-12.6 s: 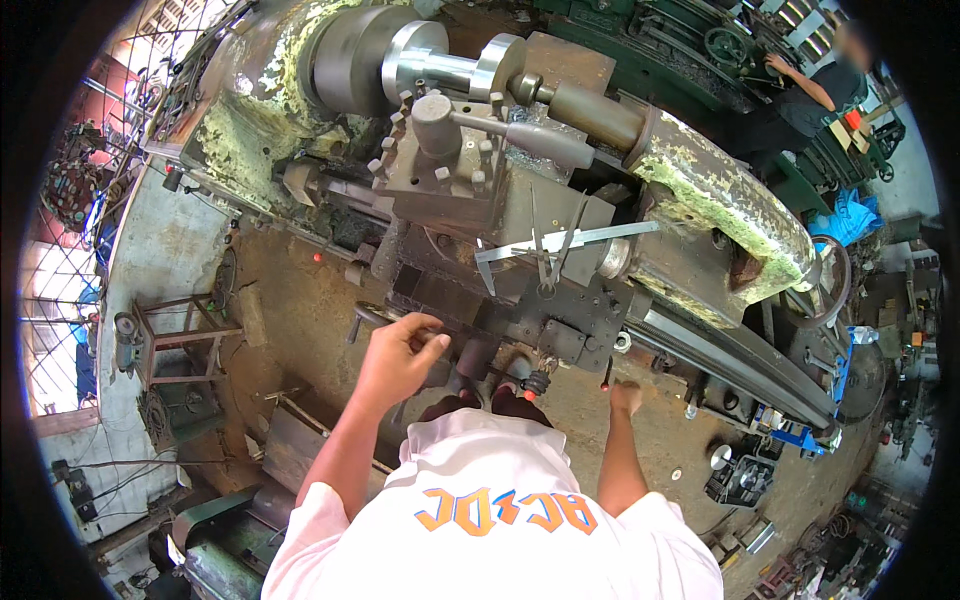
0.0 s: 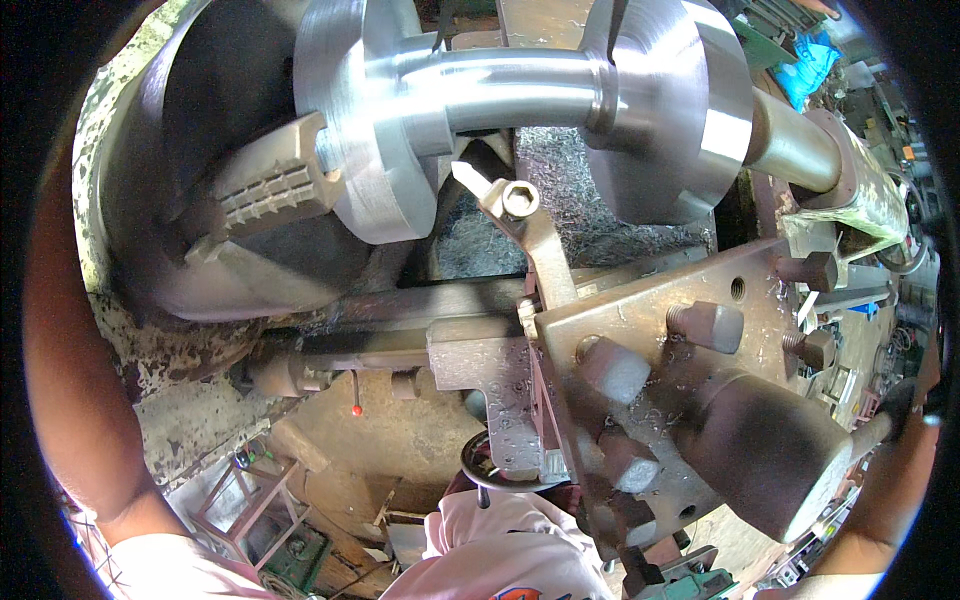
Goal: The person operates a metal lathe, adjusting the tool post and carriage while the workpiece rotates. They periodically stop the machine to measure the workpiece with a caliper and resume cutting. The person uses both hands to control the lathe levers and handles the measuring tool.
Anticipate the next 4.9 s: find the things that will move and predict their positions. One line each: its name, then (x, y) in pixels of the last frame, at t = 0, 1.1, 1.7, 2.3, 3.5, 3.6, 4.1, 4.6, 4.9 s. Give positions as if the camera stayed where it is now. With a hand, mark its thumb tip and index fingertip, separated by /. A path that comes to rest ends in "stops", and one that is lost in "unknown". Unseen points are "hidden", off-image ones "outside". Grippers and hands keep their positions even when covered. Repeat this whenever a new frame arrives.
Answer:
cross-slide dial with crank handle: hidden (615, 515) (615, 515) (615, 515) (610, 521) (613, 550) (607, 527) (609, 534) (609, 520)
large carriage handwheel: (507, 463) (507, 463) (507, 463) (507, 463) (507, 463) (517, 459) (525, 455) stops

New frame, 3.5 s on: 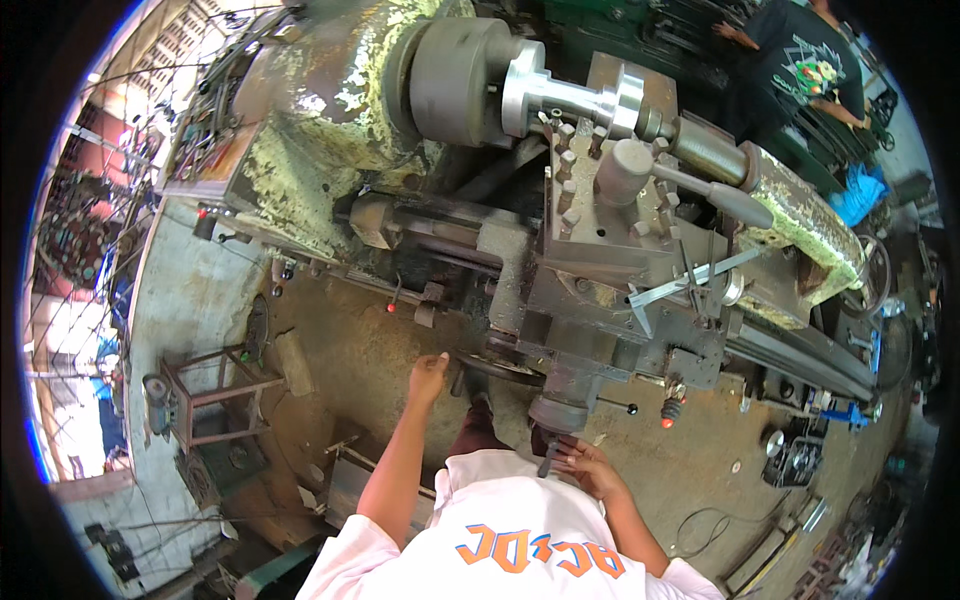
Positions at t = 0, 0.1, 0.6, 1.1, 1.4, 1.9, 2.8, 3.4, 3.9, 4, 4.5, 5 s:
cross-slide dial with crank handle: (558, 417) (556, 412) (555, 413) (556, 406) (557, 415) (555, 389) (556, 397) (573, 400) (577, 404) (576, 404) (556, 425) (562, 418)
thin red-tipped spindle lever: hidden hidden hidden hidden hidden hidden hidden (608, 428) (606, 414) (608, 408) hidden hidden
left hand: (446, 355)/(440, 361) (455, 350)/(456, 363) (472, 354)/(474, 364) (468, 356)/(471, 366) (468, 356)/(471, 366) (466, 357)/(468, 366) (461, 349)/(459, 358) (552, 419)/(542, 397) (552, 427)/(544, 393) (554, 425)/(544, 391) (571, 412)/(551, 381) (576, 407)/(539, 371)
right hand: (570, 461)/(562, 441) (550, 465)/(544, 441) (557, 449)/(558, 449) (545, 468)/(538, 467) (560, 464)/(559, 461) (544, 425)/(594, 407) (562, 432)/(583, 403) (620, 397)/(623, 406) (598, 419)/(605, 410) (602, 408)/(605, 407) (650, 416)/(644, 422) (666, 372)/(671, 369)

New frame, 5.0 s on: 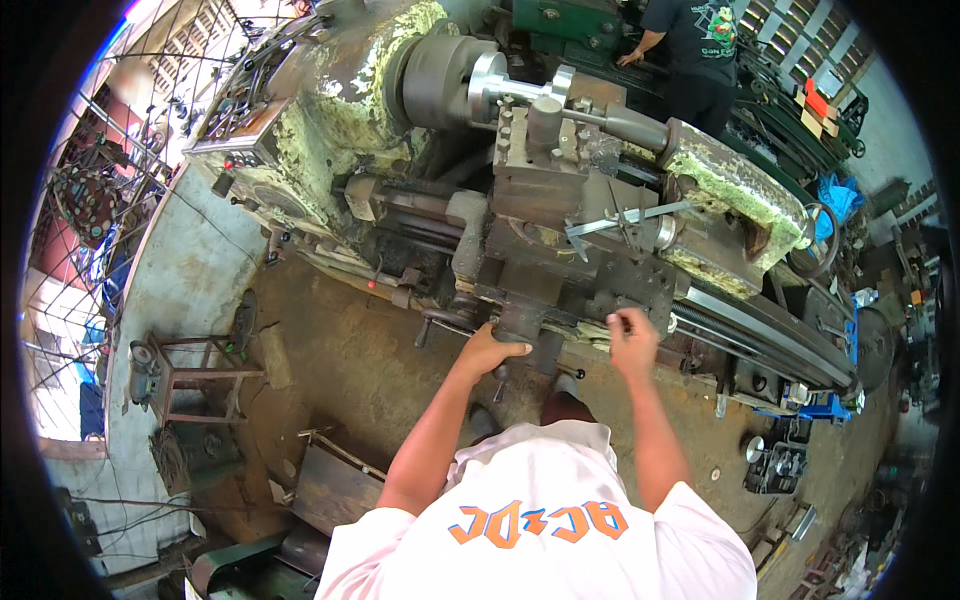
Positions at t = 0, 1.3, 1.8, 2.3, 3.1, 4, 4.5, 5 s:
left hand: (529, 350)/(498, 328) (521, 361)/(472, 336) (522, 361)/(472, 332) (524, 360)/(473, 330) (511, 360)/(477, 339) (523, 361)/(474, 337) stops
right hand: (614, 320)/(620, 318) (575, 367)/(575, 355) (813, 256)/(810, 251) (776, 179)/(779, 182) stops

